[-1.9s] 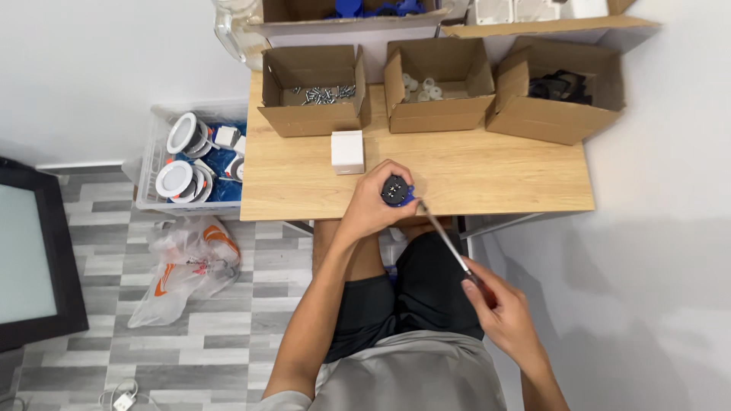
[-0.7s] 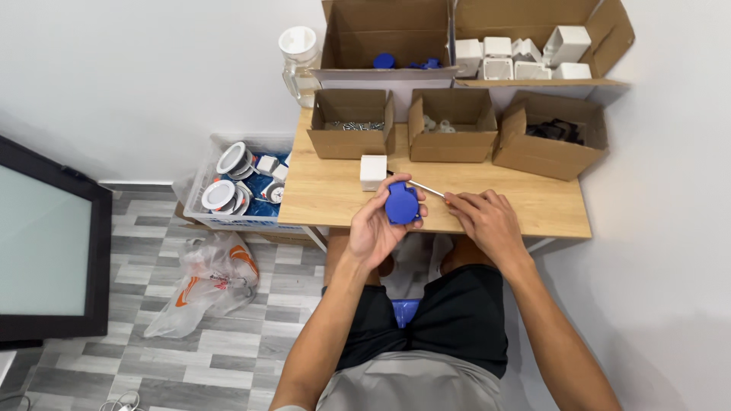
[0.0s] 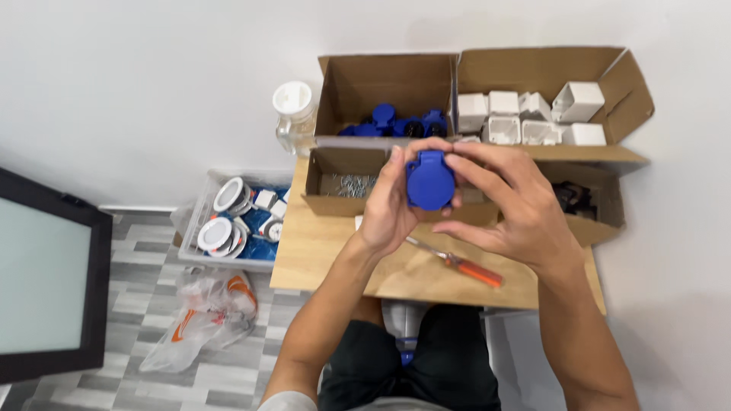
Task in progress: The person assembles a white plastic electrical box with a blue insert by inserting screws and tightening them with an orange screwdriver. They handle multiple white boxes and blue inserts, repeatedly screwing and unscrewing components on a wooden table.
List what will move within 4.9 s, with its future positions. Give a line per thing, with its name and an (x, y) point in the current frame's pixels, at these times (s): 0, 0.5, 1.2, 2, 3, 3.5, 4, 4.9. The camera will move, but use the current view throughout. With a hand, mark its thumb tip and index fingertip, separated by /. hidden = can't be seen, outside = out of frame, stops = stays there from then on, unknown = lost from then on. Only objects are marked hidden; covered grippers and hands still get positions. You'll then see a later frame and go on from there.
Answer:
blue socket insert with hinged lid: (429, 182) (456, 113) (442, 130) (427, 108) (448, 121) (452, 122) (439, 105) (441, 98)
left hand: (391, 149)/(449, 146) (417, 74)/(476, 88) (416, 75)/(476, 126) (390, 71)/(457, 90) (424, 74)/(477, 115) (437, 79)/(481, 123) (421, 76)/(467, 78) (452, 119)/(444, 64)
right hand: (438, 219)/(453, 163) (447, 146)/(472, 95) (501, 75)/(494, 109) (419, 146)/(451, 107) (461, 158)/(496, 99) (498, 98)/(506, 85) (437, 133)/(457, 103) (457, 117)/(466, 83)

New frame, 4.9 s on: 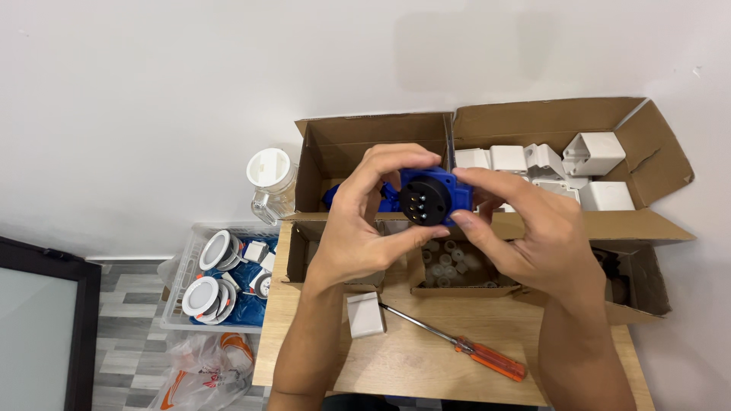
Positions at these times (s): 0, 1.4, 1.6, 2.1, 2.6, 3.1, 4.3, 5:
blue socket insert with hinged lid: (432, 198) (425, 202) (426, 202) (438, 207) (435, 206) (422, 206) (402, 192) (323, 158)
left hand: (448, 231)/(432, 164) (436, 238)/(414, 179) (437, 235)/(416, 180) (436, 258)/(416, 194) (433, 250)/(413, 195) (432, 252)/(406, 185) (412, 228)/(383, 180) (351, 175)/(341, 133)
right hand: (454, 214)/(462, 174) (455, 231)/(474, 180) (455, 230)/(475, 182) (480, 231)/(504, 176) (489, 219)/(497, 172) (463, 233)/(454, 163) (430, 231)/(436, 151) (364, 304)/(350, 264)

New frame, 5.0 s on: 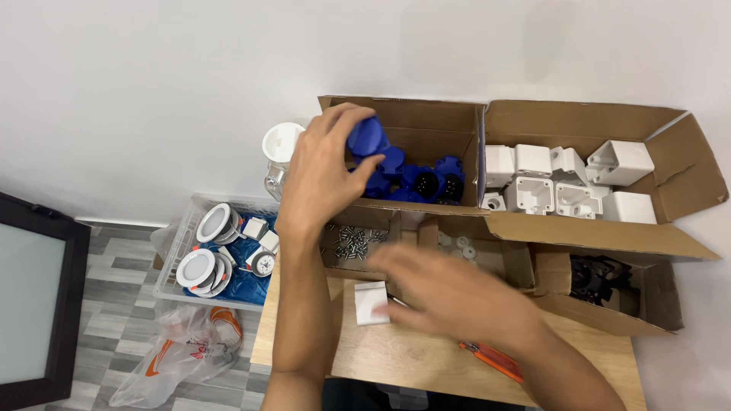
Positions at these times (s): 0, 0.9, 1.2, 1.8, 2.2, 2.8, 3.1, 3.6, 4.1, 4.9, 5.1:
blue socket insert with hinged lid: (365, 137) (370, 160) stops
empty white plastic electrical box: (371, 303) (369, 325) (429, 250) (479, 222) (495, 208) (485, 198) (482, 199) (493, 197) (491, 213) stops
left hand: (380, 159)/(376, 113) (385, 147)/(380, 123) (417, 161)/(413, 138) (469, 241)/(485, 165) (487, 250)/(489, 189) (486, 249)/(477, 146) (486, 250)/(477, 146) (474, 232)/(493, 186) (482, 249)/(483, 165) (471, 242)/(487, 199) (491, 267)/(495, 189)
right hand: (382, 294)/(371, 251) (388, 318)/(363, 308) (422, 297)/(413, 223) (476, 249)/(514, 187) (531, 248)/(523, 147) (483, 247)/(513, 170) (487, 242)/(526, 153) (503, 227)/(519, 149) (490, 248)/(523, 184) (508, 248)/(515, 153) (495, 255)/(515, 160)

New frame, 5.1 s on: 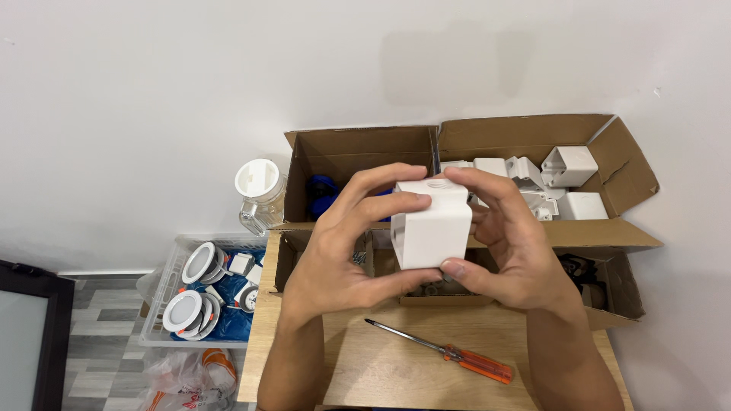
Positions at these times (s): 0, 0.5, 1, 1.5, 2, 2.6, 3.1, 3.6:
empty white plastic electrical box: (432, 223) (431, 218) (425, 220) (430, 187) (410, 190) (426, 206) (436, 207) (455, 218)
left hand: (435, 275)/(424, 204) (428, 257)/(406, 179) (432, 251)/(410, 193) (433, 268)/(407, 170) (413, 224)/(400, 154) (414, 242)/(417, 177) (436, 258)/(415, 156) (438, 241)/(446, 243)
right hand: (445, 264)/(450, 177) (433, 261)/(447, 176) (446, 244)/(443, 175) (433, 231)/(456, 165) (419, 229)/(451, 169) (442, 243)/(455, 158) (445, 224)/(484, 169) (463, 251)/(483, 181)

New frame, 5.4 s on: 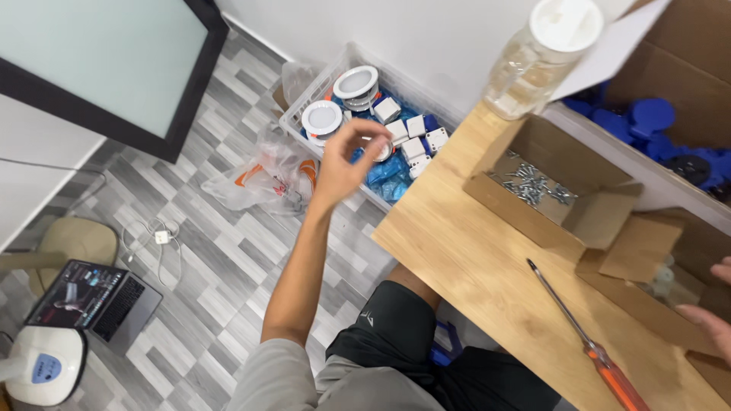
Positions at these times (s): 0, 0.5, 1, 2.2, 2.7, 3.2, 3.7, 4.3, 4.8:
white electrical box with blue insert: hidden (421, 169) (428, 166) (504, 310) (532, 336) (534, 342) (540, 349) stops
small white plastic threaded plug: hidden hidden hidden (512, 283) (534, 302) (557, 322) (554, 326) hidden hidden
left hand: (390, 149)/(393, 144) (409, 165)/(406, 146) (426, 176)/(432, 158) (509, 326)/(515, 285) (528, 349)/(549, 316) (533, 355)/(550, 317) (532, 358)/(551, 318) (531, 356)/(547, 317) (528, 353)/(546, 319)

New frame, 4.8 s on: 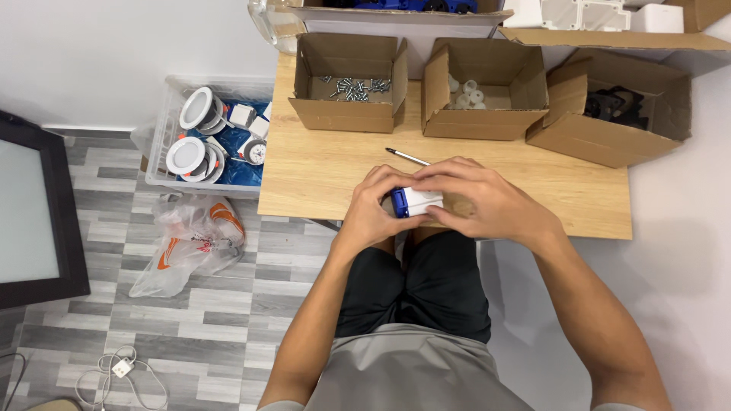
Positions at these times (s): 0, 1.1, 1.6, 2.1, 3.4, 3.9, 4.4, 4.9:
orange-handled screwdriver: (409, 158) (409, 158) (409, 158) (409, 158) (467, 189) (511, 241) (510, 250) (508, 244)
white electrical box with blue insert: (417, 201) (418, 198) (418, 198) (420, 197) (415, 199) (403, 178) (413, 181) (413, 182)
small white plastic threaded plug: hidden (467, 192) (476, 187) (483, 176) (503, 94) stops
left hand: (426, 219)/(418, 184) (429, 218)/(423, 181) (429, 218)/(424, 181) (432, 218)/(425, 181) (413, 215)/(441, 188) (435, 198)/(404, 144) (419, 204)/(415, 162) (423, 206)/(415, 163)
right hand: (431, 205)/(413, 195) (449, 195)/(457, 182) (468, 191)/(483, 177) (479, 179)/(486, 163) (478, 210)/(483, 188) (526, 260)/(526, 244) (532, 270)/(539, 259) (532, 260)/(536, 249)

